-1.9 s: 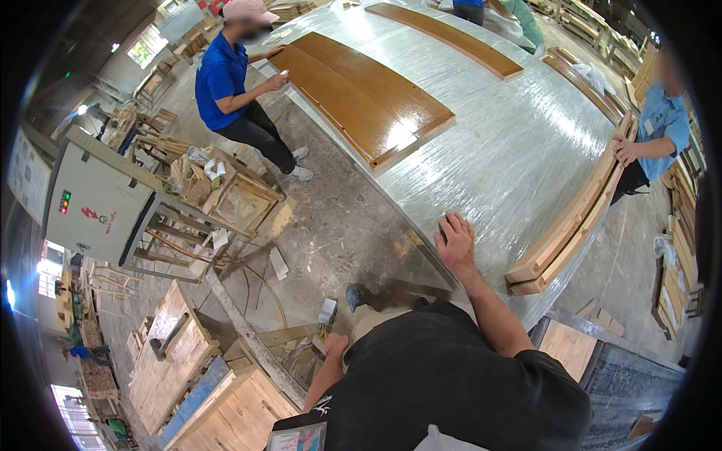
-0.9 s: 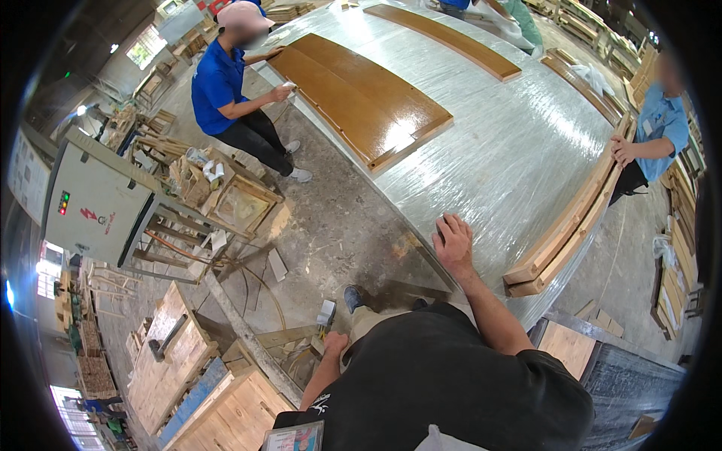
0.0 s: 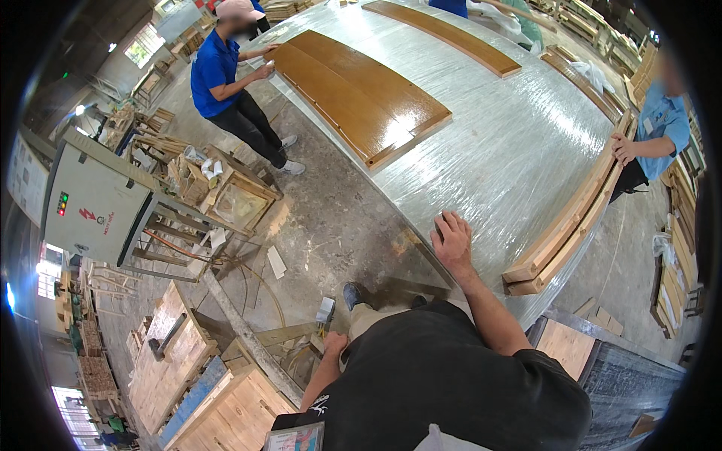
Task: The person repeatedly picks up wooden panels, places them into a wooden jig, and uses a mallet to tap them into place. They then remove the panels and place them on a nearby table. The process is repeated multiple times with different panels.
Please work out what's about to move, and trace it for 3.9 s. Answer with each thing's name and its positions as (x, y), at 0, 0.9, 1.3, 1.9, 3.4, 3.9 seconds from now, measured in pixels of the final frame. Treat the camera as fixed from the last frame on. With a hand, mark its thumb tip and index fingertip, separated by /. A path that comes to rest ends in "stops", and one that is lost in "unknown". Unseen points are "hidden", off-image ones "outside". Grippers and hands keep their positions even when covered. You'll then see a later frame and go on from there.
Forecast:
smooth brown varnished panel: (328, 100) (328, 100) (328, 100) (328, 100) (351, 124) (326, 124)
left hand: (344, 336)/(339, 337) (343, 336)/(339, 337) (333, 334)/(333, 336) (321, 315)/(321, 319) (346, 249)/(346, 244) (374, 200)/(369, 195)
right hand: (435, 233)/(440, 218) (436, 233)/(440, 219) (434, 233)/(439, 219) (445, 227)/(458, 213) (437, 152)/(443, 169) (404, 177)/(413, 190)

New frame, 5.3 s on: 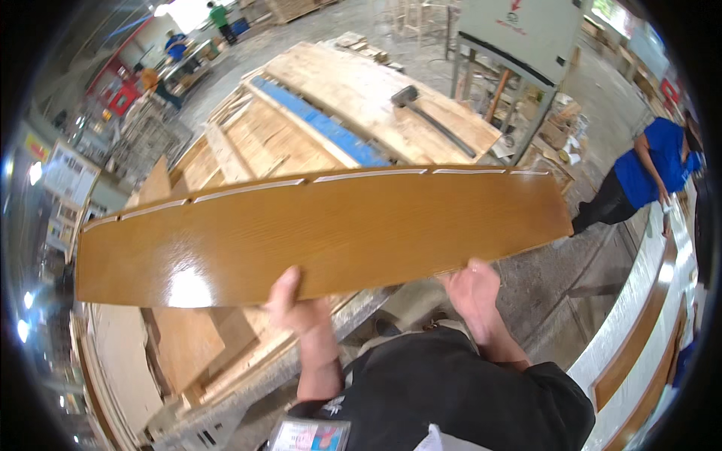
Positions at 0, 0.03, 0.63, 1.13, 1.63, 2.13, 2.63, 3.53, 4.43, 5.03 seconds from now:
smooth brown varnished panel: (316, 235) (314, 236) (314, 215) (269, 194) (265, 208) (271, 210) (284, 217) (257, 191) hidden hidden
left hand: (290, 274)/(276, 238) (270, 272)/(260, 235) (250, 193)/(247, 188) (241, 148)/(241, 149) (239, 158)/(233, 159) (333, 277)/(297, 266) (356, 359)/(343, 357) (457, 443)/(449, 447) outside outside
right hand: (498, 249)/(485, 232) (501, 256)/(488, 238) (533, 276)/(525, 277) (379, 276)/(365, 289) (347, 294)/(349, 318) (254, 211)/(265, 197) (256, 204)/(266, 199) (243, 201)/(250, 184) outside outside

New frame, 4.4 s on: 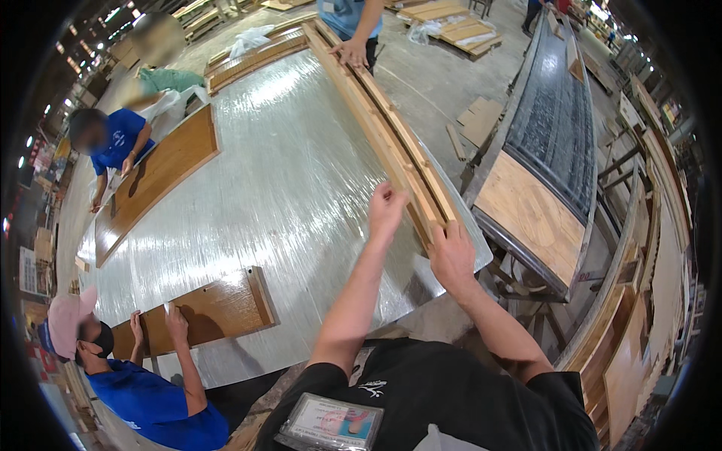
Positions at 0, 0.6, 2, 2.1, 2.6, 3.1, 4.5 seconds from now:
grooved brown wooden panel: (370, 130) (333, 165) (572, 151) (638, 235) outside outside outside
left hand: (404, 191)/(391, 183) (344, 220)/(341, 203) (634, 323)/(628, 274) (644, 369)/(646, 332) (520, 397)/(518, 387) outside (488, 442)/(493, 437)
right hand: (436, 244)/(439, 232) (403, 283)/(417, 258) (608, 417)/(656, 369) unknown

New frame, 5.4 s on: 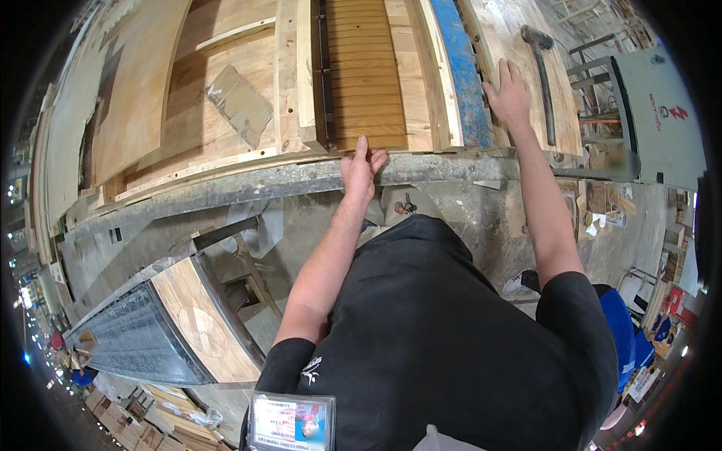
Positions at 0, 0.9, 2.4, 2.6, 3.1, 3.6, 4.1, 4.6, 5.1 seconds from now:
grooved brown wooden panel: (363, 51) (372, 8) (361, 19) (361, 18) (360, 16) (358, 14) stops
black rubber mallet: (543, 73) (543, 73) (543, 73) (543, 73) (543, 73) (543, 73) (543, 73) (542, 68) (539, 49)
right hand: (487, 79)/(505, 62) (501, 87)/(507, 73) (506, 87)/(507, 77) (507, 87)/(508, 78) (507, 86)/(509, 77) (507, 86)/(509, 77) (508, 87)/(509, 78) (546, 104)/(556, 97) (535, 81)/(538, 86)

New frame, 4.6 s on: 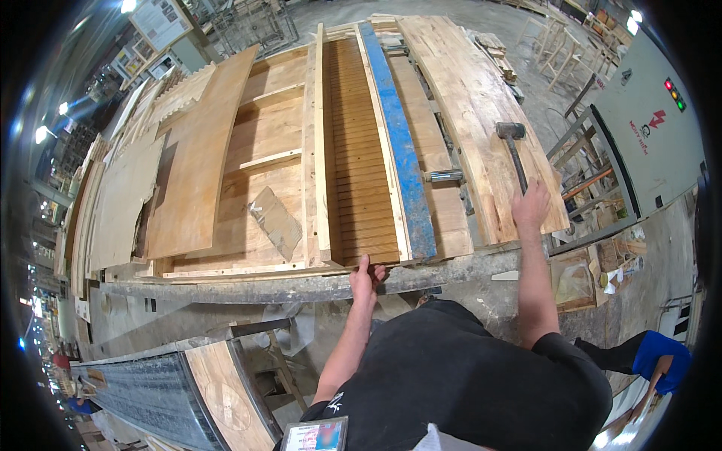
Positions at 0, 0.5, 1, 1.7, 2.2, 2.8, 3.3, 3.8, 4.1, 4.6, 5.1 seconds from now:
smooth brown varnished panel: (324, 141) (324, 141) (324, 141) (324, 141) (324, 141) (324, 141) (299, 209) (321, 291) (310, 354) outside outside
grooved brown wooden panel: (358, 144) (359, 144) (353, 147) (346, 153) (359, 146) (353, 141) (354, 213) (358, 319) (307, 382) (242, 449) (193, 425)
black rubber mallet: (516, 158) (509, 141) (349, 23) (323, 57) (508, 140) (517, 136) (517, 136) hidden hidden hidden hidden
left hand: (364, 256)/(371, 259) (368, 253)/(378, 261) (368, 261)/(375, 269) (366, 261)/(368, 265) (374, 254)/(376, 257) (358, 253)/(358, 252) (320, 336)/(314, 332) (321, 428)/(312, 429) outside outside outside
right hand: (525, 190)/(533, 180) (514, 172)/(518, 174) (347, 41)/(350, 50) (335, 77)/(338, 92) (518, 163)/(527, 169) (468, 164)/(476, 151) (355, 128)/(353, 132) (344, 157)/(336, 165) (247, 262)/(240, 271) (209, 428)/(210, 424) (178, 409)/(179, 403)

